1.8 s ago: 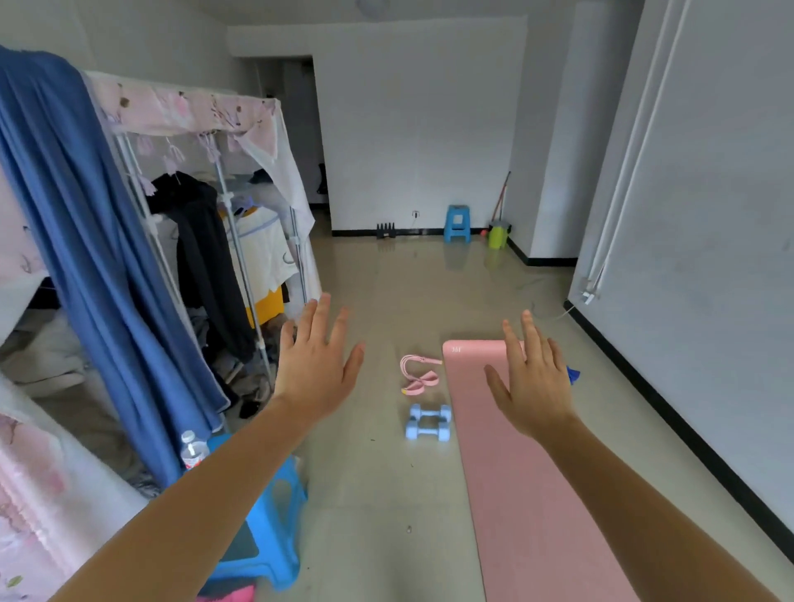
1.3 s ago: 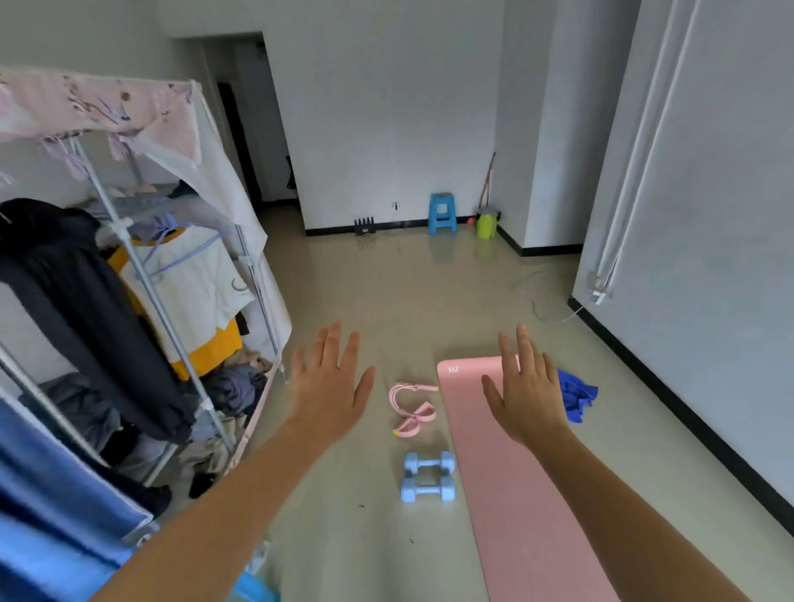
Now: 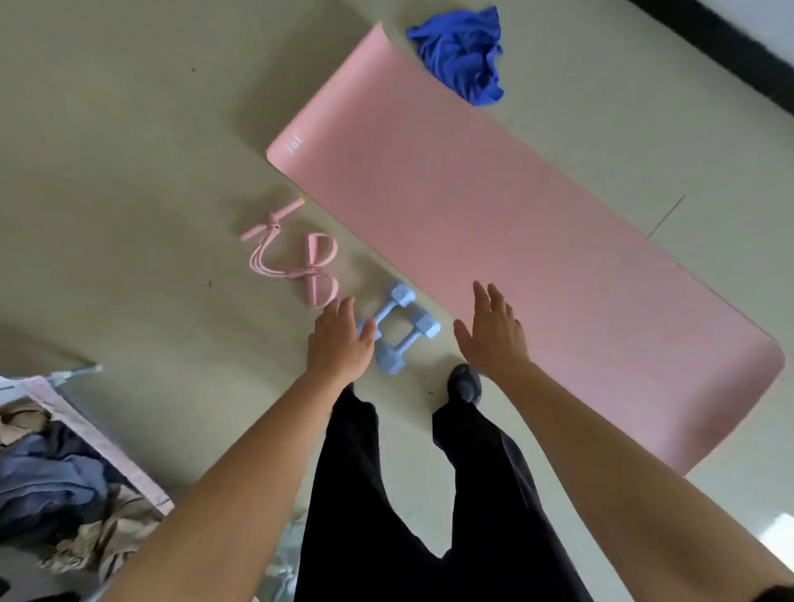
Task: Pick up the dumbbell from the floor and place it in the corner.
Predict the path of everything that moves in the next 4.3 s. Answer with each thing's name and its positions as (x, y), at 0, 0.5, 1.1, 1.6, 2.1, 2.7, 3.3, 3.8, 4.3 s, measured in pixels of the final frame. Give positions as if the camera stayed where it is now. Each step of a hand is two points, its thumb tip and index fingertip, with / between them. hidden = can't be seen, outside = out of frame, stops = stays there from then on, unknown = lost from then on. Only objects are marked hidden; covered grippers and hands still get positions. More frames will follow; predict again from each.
light blue dumbbell: (386, 310) (386, 310) (385, 318) (410, 268) hidden hidden hidden hidden hidden
light blue dumbbell: (408, 341) (408, 341) (416, 346) (504, 312) hidden hidden hidden hidden hidden
left hand: (369, 316)/(349, 292) (386, 330)/(378, 315) (394, 314)/(388, 318) (428, 249)/(422, 261) unknown
right hand: (460, 318)/(481, 279) (411, 348)/(433, 348) (411, 342)/(411, 344) (497, 303)/(495, 304) unknown

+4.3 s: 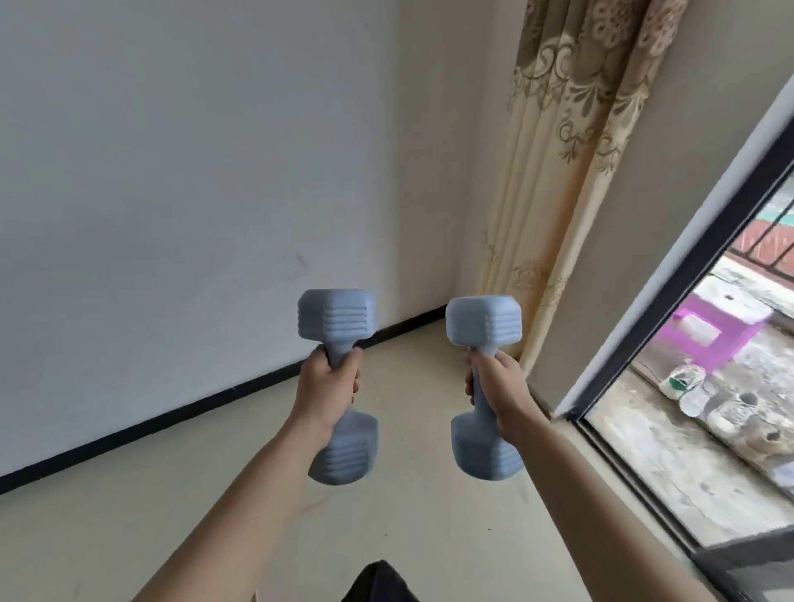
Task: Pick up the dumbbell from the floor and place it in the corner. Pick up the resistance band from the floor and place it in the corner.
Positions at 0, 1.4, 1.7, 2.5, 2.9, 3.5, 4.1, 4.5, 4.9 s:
light blue dumbbell: (339, 382) (393, 306) (395, 350) (400, 346) (403, 342) (403, 342) (403, 342) hidden hidden
light blue dumbbell: (485, 385) (429, 288) (430, 337) (414, 334) (413, 319) (413, 319) (413, 319) hidden hidden
left hand: (358, 352)/(353, 364) (396, 302)/(395, 305) (398, 347)/(398, 348) (401, 351)/(402, 347) (388, 327)/(382, 326) (357, 188)/(344, 179) (253, 188)/(212, 172) outside unknown
right hand: (469, 360)/(470, 369) (424, 296)/(425, 298) (429, 346)/(430, 346) (417, 344)/(414, 340) (417, 324)/(416, 321) (391, 186)/(392, 175) (282, 153)/(267, 122) (97, 444)/(8, 411) outside

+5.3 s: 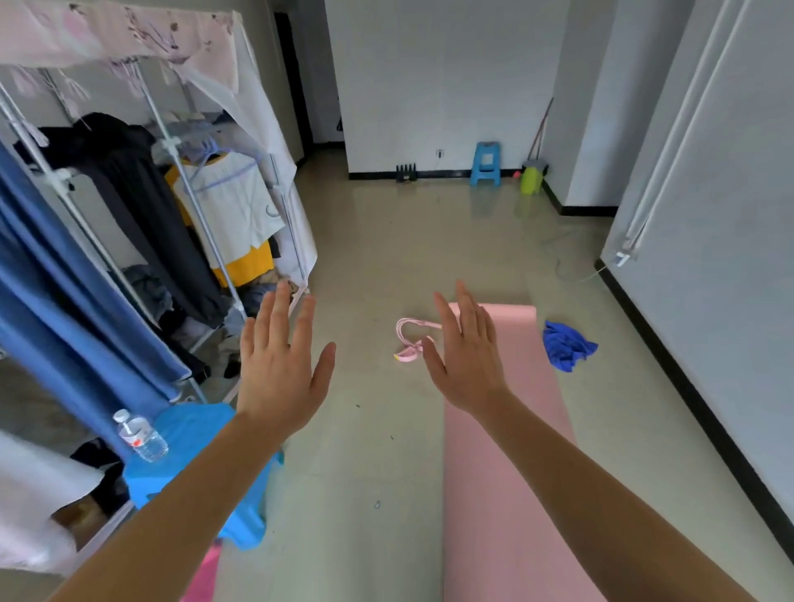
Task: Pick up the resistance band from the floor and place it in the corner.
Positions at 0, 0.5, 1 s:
left hand: (329, 345)/(305, 304) (315, 238)/(306, 218) (381, 225)/(381, 213)
right hand: (429, 339)/(441, 298) (381, 243)/(389, 222) (427, 229)/(438, 222)

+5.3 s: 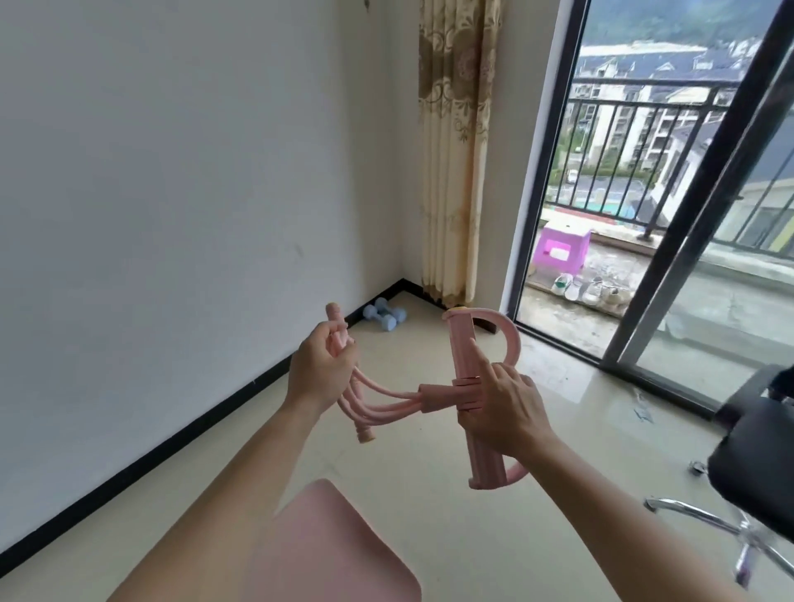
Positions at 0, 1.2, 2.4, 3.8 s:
pink pedal resistance band: (428, 397) (384, 233) (375, 333) (358, 201)
left hand: (353, 340)/(350, 329) (352, 213)/(347, 213) (349, 325)/(345, 326) (319, 184)/(306, 176)
right hand: (466, 405)/(476, 335) (398, 227)/(390, 207) (382, 317)/(375, 307) (339, 180)/(337, 168)

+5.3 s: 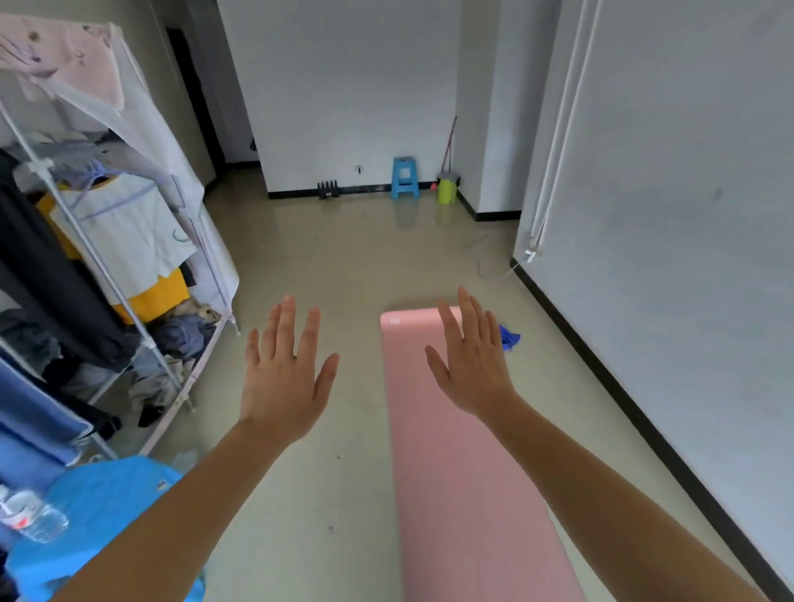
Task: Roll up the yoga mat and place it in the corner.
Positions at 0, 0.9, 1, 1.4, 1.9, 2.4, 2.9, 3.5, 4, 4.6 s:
pink yoga mat: (465, 472) (465, 472) (465, 472) (465, 472) (465, 472) (465, 472) (465, 472) (465, 472) (424, 341) (425, 340)
left hand: (330, 357)/(309, 317) (253, 216)/(249, 200) (268, 208)/(264, 195) (273, 171)/(270, 162) (338, 161)/(342, 152) (413, 175)/(422, 171) (451, 203)/(463, 206) (423, 280)/(430, 287) (417, 319)/(425, 325) (422, 332)/(427, 334)
right hand: (433, 349)/(445, 304) (309, 229)/(324, 210) (318, 222)/(332, 205) (314, 187)/(324, 172) (367, 182)/(379, 171) (428, 198)/(443, 190) (439, 220)/(449, 217) (408, 281)/(411, 288) (406, 317)/(407, 325) (407, 322)/(405, 332)

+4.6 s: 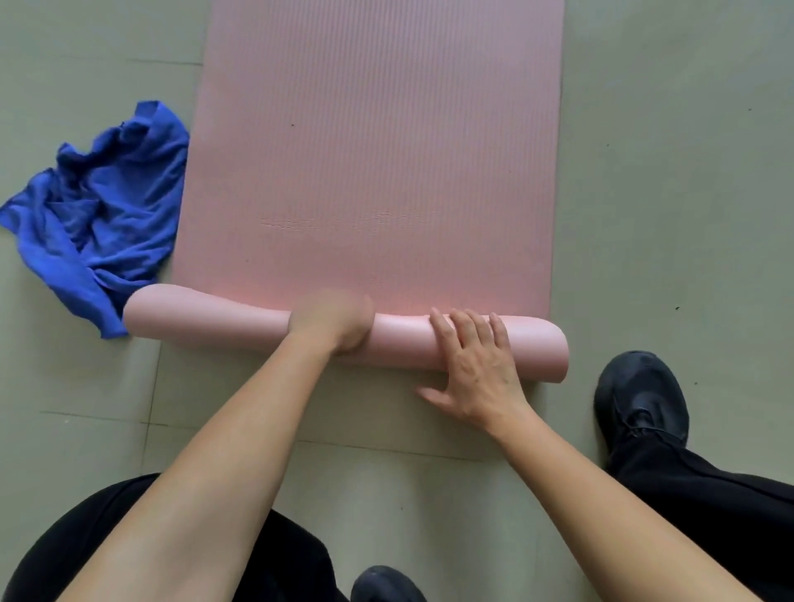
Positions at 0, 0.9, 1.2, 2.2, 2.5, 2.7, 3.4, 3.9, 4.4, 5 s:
pink yoga mat: (372, 223) (382, 221) (383, 222) (394, 200) (393, 194) (393, 227) (384, 196) (376, 170) (395, 236) (388, 178)
left hand: (366, 292)/(347, 308) (389, 271)/(356, 284) (378, 319)/(335, 283) (391, 250)/(370, 225) (394, 192)/(369, 225) (400, 222)/(364, 235) (390, 184)/(377, 207) (404, 197)/(370, 185) (418, 222)/(386, 237) (368, 257)/(377, 191)
right hand: (420, 385)/(441, 317) (438, 354)/(435, 277) (440, 333)/(455, 262) (481, 225)/(488, 210) (458, 274)/(496, 221) (457, 285)/(482, 244) (461, 276)/(480, 229) (434, 227)/(461, 147) (475, 314)/(470, 214) (458, 255)/(466, 173)

